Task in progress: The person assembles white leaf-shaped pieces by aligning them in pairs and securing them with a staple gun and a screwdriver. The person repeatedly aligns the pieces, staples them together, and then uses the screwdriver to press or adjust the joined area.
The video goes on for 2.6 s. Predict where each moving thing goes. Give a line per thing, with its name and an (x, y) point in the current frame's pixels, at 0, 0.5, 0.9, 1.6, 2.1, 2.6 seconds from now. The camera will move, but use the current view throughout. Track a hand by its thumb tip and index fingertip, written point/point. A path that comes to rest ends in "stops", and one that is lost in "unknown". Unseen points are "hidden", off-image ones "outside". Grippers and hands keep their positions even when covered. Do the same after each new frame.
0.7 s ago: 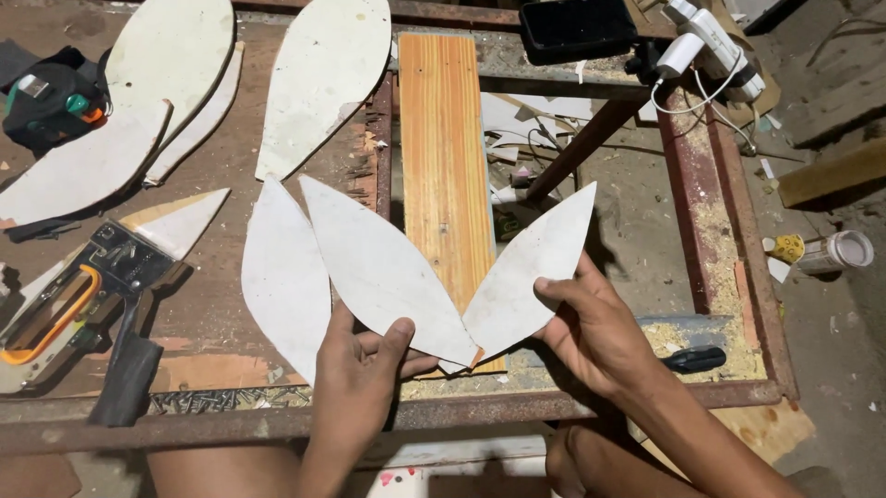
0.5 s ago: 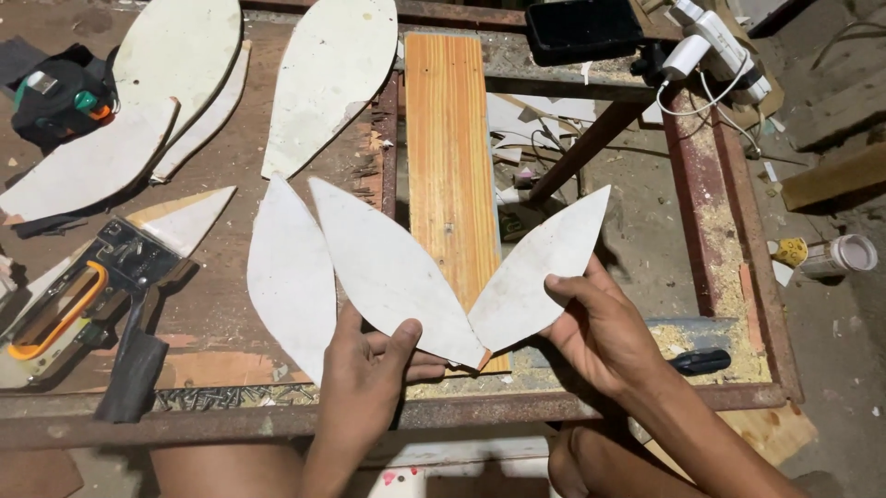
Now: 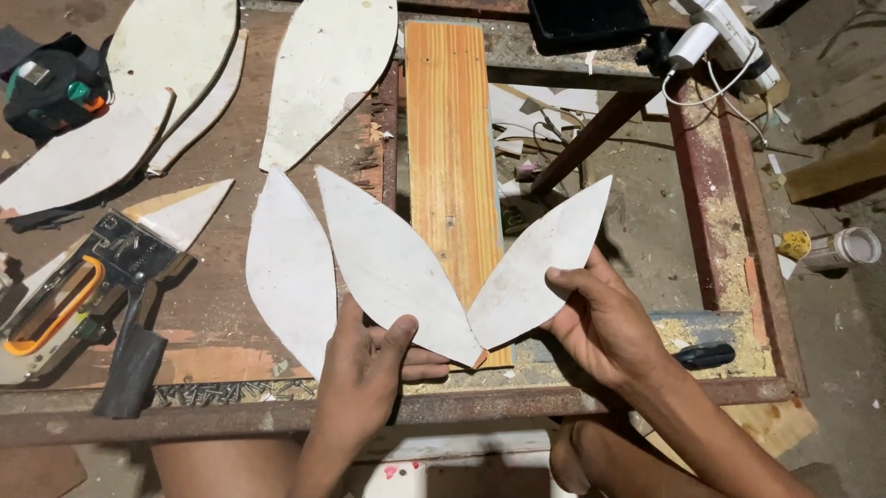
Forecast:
large white leaf-shaped piece: (395, 268) (400, 265) (399, 263) (392, 268) (388, 292) (405, 298)
white leaf-shaped piece with peeled back: (541, 266) (538, 267) (537, 269) (607, 300) (557, 295) (546, 295)
left hand: (409, 318)/(386, 282) (413, 316)/(393, 319) (411, 313)/(387, 320) (395, 320)/(363, 248) (318, 309)/(379, 245) (415, 321)/(382, 289)
right hand: (554, 276)/(549, 229) (555, 269)/(541, 235) (558, 263)/(542, 242) (645, 230)/(568, 217) (580, 243)/(539, 220) (562, 255)/(532, 241)

